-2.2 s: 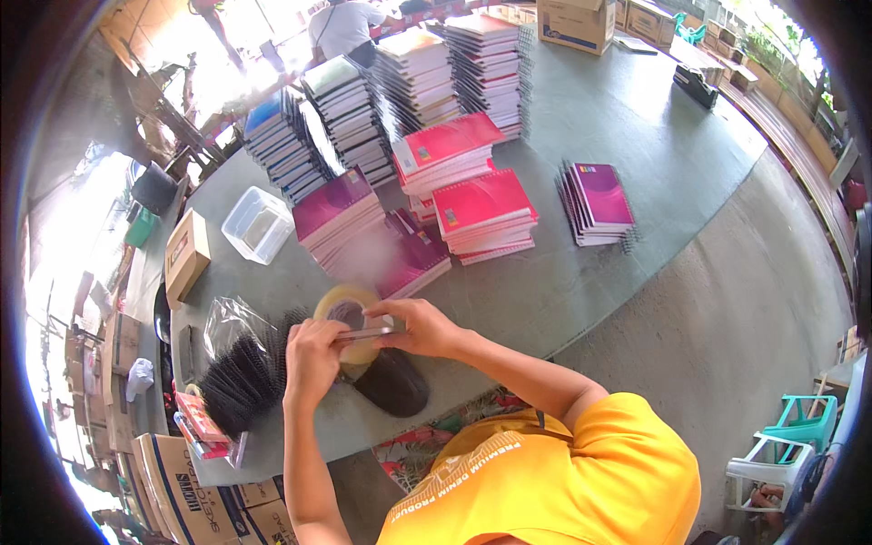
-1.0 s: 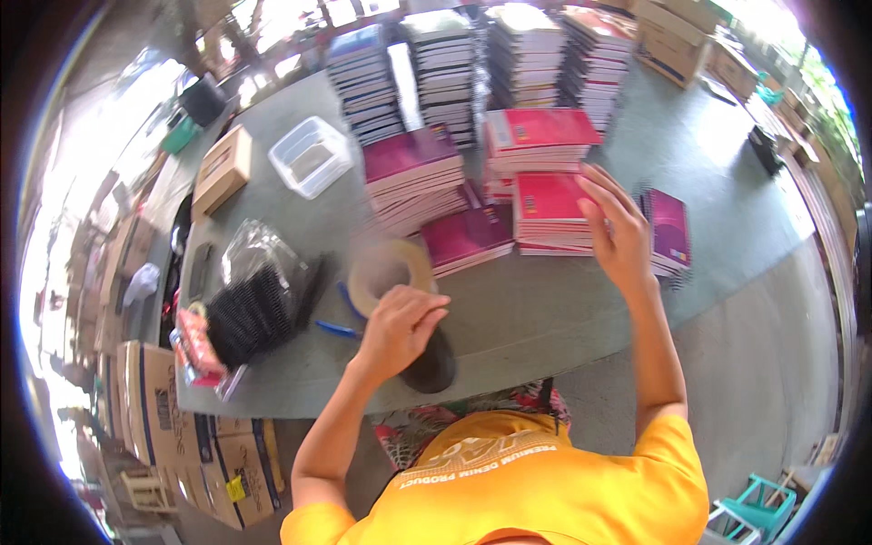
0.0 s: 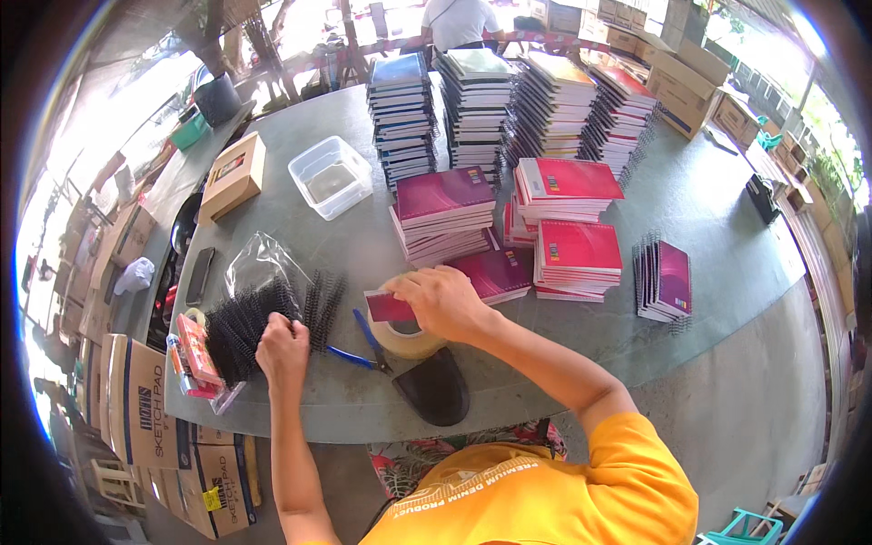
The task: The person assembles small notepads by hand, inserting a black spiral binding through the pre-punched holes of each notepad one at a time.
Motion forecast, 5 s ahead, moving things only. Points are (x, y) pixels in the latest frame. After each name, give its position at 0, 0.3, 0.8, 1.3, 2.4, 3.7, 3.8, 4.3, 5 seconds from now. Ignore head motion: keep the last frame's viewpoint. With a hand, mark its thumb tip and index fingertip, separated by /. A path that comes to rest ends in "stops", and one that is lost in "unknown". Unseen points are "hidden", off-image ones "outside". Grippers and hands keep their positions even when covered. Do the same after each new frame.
black rubber pad: (435, 387) (435, 387) (435, 387) (435, 387) (364, 357) (331, 318) (378, 357) (397, 338) (410, 311)
purple notepad: (406, 304) (413, 294) (407, 301) (405, 309) (416, 301) (414, 307) (410, 310) (415, 302) (438, 316)
black spiral coil: (302, 311) (298, 301) (328, 336) (325, 334) (347, 312) (367, 311) (373, 311) (382, 299) (391, 298)
left hand: (295, 325)/(283, 328) (294, 316)/(286, 320) (354, 327)/(349, 318) (353, 314)/(347, 311) (342, 357)/(332, 330) (307, 309)/(295, 279) (358, 334)/(356, 307) (376, 323)/(377, 301) (382, 298)/(376, 270)
right hand: (400, 310)/(393, 296) (397, 295)/(389, 288) (387, 302)/(381, 298) (386, 314)/(372, 306) (436, 295)/(428, 283) (431, 307)/(421, 292) (428, 309)/(417, 296) (429, 309)/(416, 295) (431, 329)/(412, 311)

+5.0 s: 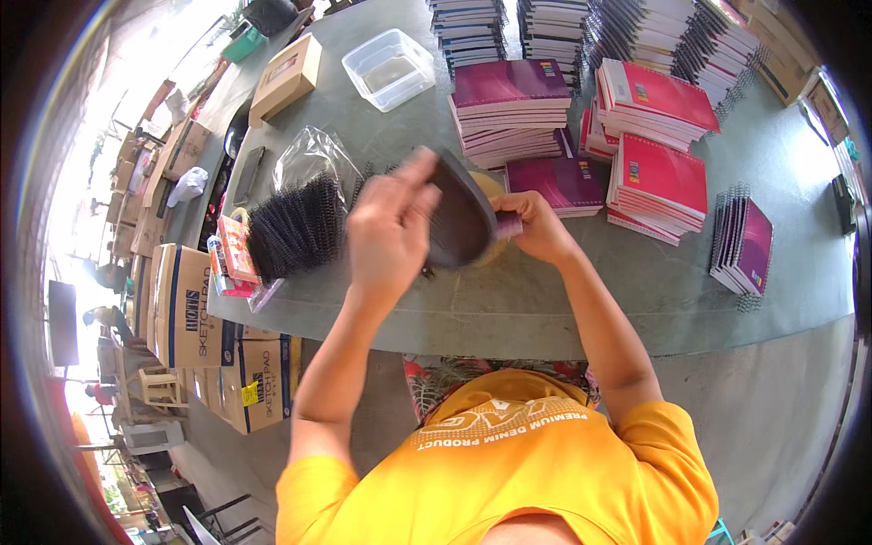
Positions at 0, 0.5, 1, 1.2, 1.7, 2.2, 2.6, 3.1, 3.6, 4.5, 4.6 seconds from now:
black rubber pad: (456, 213) (482, 250) (481, 313) stops
purple notepad: (496, 222) (471, 199) (475, 213) (474, 209) (452, 215) (479, 194) (765, 218) (749, 242) stops
purple notepad: (556, 183) (556, 183) (556, 183) (556, 183) (556, 183) (556, 183) (556, 183) (556, 183) (556, 183) (468, 200) (470, 198)
black spiral coil: (439, 195) (447, 195) (459, 210) (464, 206) (450, 208) (483, 185) (789, 234) (763, 253) (745, 243) hidden hidden
black spiral coil: hidden hidden hidden hidden hidden hidden hidden hidden hidden (329, 181) (310, 193)
left hand: (427, 195)/(421, 162) (460, 245)/(470, 220) (477, 239)/(475, 215) (483, 213)/(479, 193) (512, 219)/(511, 204) (444, 207)/(444, 190) (546, 298)/(568, 258) (523, 298)/(534, 275) (493, 311)/(499, 291) (324, 207)/(316, 211) (309, 202)/(300, 200)
right hand: (486, 236)/(466, 214) (489, 219)/(471, 199) (489, 211)/(479, 198) (494, 219)/(487, 210) (500, 222)/(490, 214) (509, 201)/(508, 189) (759, 220)/(766, 192) (760, 249)/(768, 248) (553, 111)/(532, 79) (465, 194)/(445, 186) (462, 195)/(445, 187)

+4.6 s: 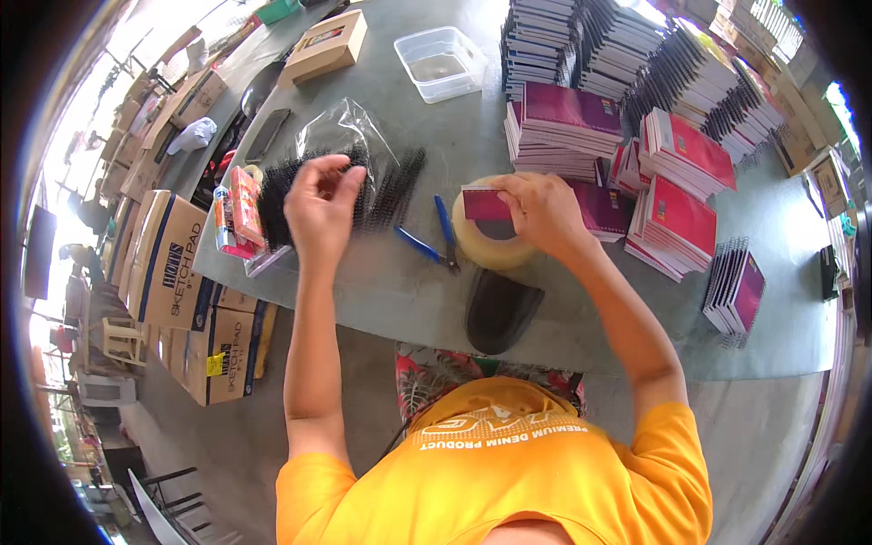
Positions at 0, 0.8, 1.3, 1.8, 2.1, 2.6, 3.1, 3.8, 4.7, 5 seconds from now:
black rubber pad: (501, 311) (501, 311) (501, 311) (501, 311) (501, 311) (422, 221) (456, 204) (496, 256) (521, 320) (509, 307)
purple notepad: (504, 203) (509, 208) (511, 210) (515, 206) (521, 212) (514, 207) (510, 214) (500, 220) (493, 217) (505, 211)
black spiral coil: (357, 159) (425, 208) (422, 208) (428, 186) (425, 212) (441, 184) (469, 195) (466, 207) (470, 199) (484, 196)
left hand: (355, 168)/(343, 164) (463, 206)/(455, 203) (446, 215)/(444, 200) (566, 319)/(594, 295) (443, 474)/(453, 447) (431, 241)/(398, 186) (437, 206)/(447, 163) (489, 251)/(504, 220) (512, 309)/(506, 290) (511, 213)/(517, 200)
right hand: (507, 198)/(491, 186) (494, 198)/(487, 189) (486, 202)/(485, 191) (472, 197)/(482, 182) (493, 198)/(491, 184) (529, 207)/(524, 191) (526, 218)/(520, 203) (523, 224)/(517, 212) (523, 223)/(518, 203) (524, 221)/(520, 204)

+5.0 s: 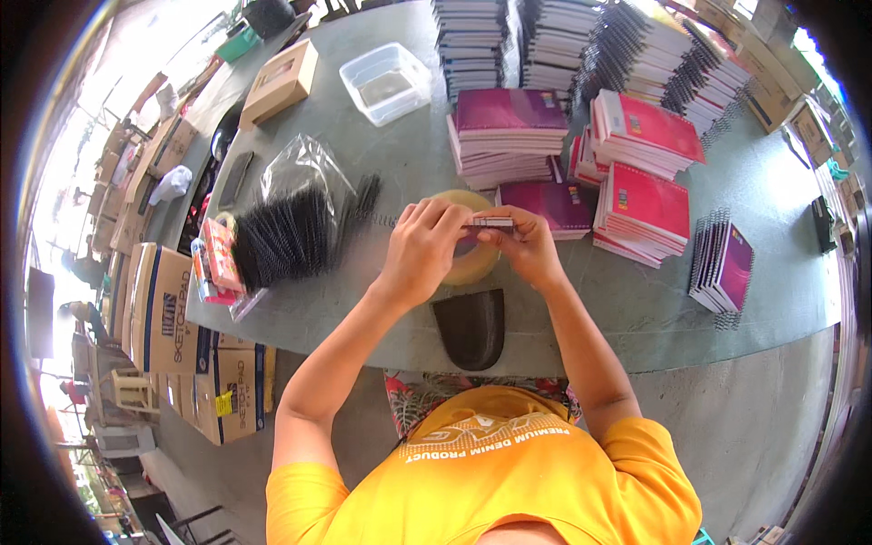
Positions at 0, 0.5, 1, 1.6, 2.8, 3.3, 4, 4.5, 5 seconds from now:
purple notepad: (463, 226) (466, 237) (456, 236) (456, 240) (454, 244) (450, 243) (462, 256) (760, 243) (736, 260)
black spiral coil: (429, 221) (444, 232) (436, 229) (452, 225) (452, 237) (446, 231) (450, 253) (619, 249) (721, 249)
left hand: (460, 232)/(462, 219) (458, 248)/(454, 239) (470, 235)/(464, 221) (453, 237)/(444, 214) (474, 249)/(471, 227) (476, 248)/(476, 230) (477, 260)/(474, 237) (540, 271)/(545, 258) (512, 286)/(514, 272)
right hand: (478, 236)/(471, 220) (486, 241)/(479, 227) (471, 231)/(474, 211) (473, 236)/(464, 222) (490, 249)/(487, 245) (488, 251)/(491, 252) (482, 263)/(488, 251) (744, 282)/(749, 262) (707, 279)/(725, 264)

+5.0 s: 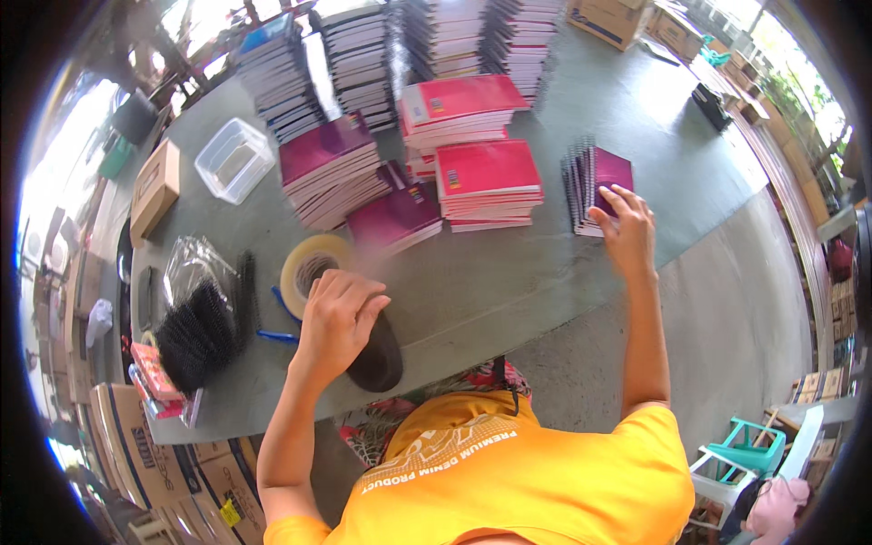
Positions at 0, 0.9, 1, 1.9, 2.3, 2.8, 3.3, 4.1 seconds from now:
black rubber pad: (373, 354) (373, 354) (373, 354) (373, 354) (373, 354) (373, 354) (371, 353) (260, 295)
purple notepad: (394, 219) (387, 224) (364, 213) (320, 276) (317, 278) (313, 269) (326, 267) (328, 296)
black spiral coil: hidden (253, 287) (248, 281) (259, 320) (258, 313) (256, 314) (258, 288) (270, 337)
left hand: (380, 303)/(376, 289) (271, 306)/(259, 310) (260, 301)/(250, 302) (282, 304)/(278, 301) (281, 302)/(269, 294) (270, 307)/(262, 302) (370, 354)/(346, 325) (244, 304)/(227, 267)
right hand: (590, 211)/(605, 189) (396, 242)/(383, 233) (379, 221)/(362, 210) (306, 277)/(295, 273) (302, 286)/(293, 281) (285, 292)/(280, 279) (331, 260)/(324, 246) (340, 286)/(328, 274)

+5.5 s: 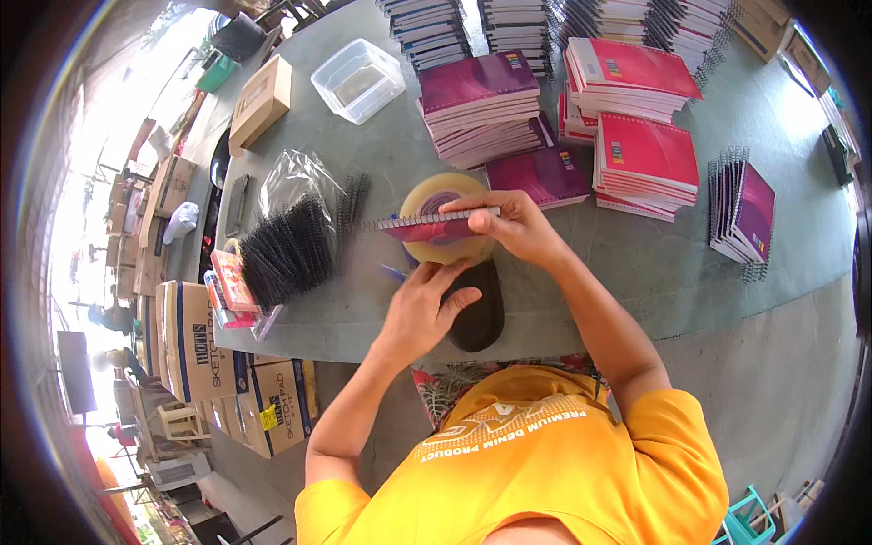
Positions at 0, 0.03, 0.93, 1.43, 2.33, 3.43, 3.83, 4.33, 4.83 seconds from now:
purple notepad: (439, 225) (440, 226) (435, 235) (457, 243) (753, 207) (759, 218) stops
purple notepad: (538, 176) (538, 176) (538, 176) (538, 176) (538, 176) (538, 176) (529, 200) (430, 222) (430, 225)
black spiral coil: (416, 221) (417, 223) (426, 226) (445, 235) (770, 216) hidden hidden hidden hidden
black spiral coil: hidden hidden hidden hidden hidden hidden (344, 217) (325, 214) (306, 236)
left hand: (473, 296)/(467, 268) (470, 292)/(463, 267) (499, 231)/(496, 213) (483, 233)/(483, 210) (529, 294)/(535, 269) (476, 296)/(477, 278) (359, 234)/(348, 236) (341, 233)/(330, 236) (314, 230)/(311, 219)
right hand: (463, 227)/(447, 210) (464, 226)/(448, 209) (487, 234)/(476, 227) (482, 235)/(480, 221) (763, 210)/(765, 206) (543, 223)/(529, 197) (560, 209)/(542, 196) (451, 214)/(428, 206) (423, 217)/(419, 211)

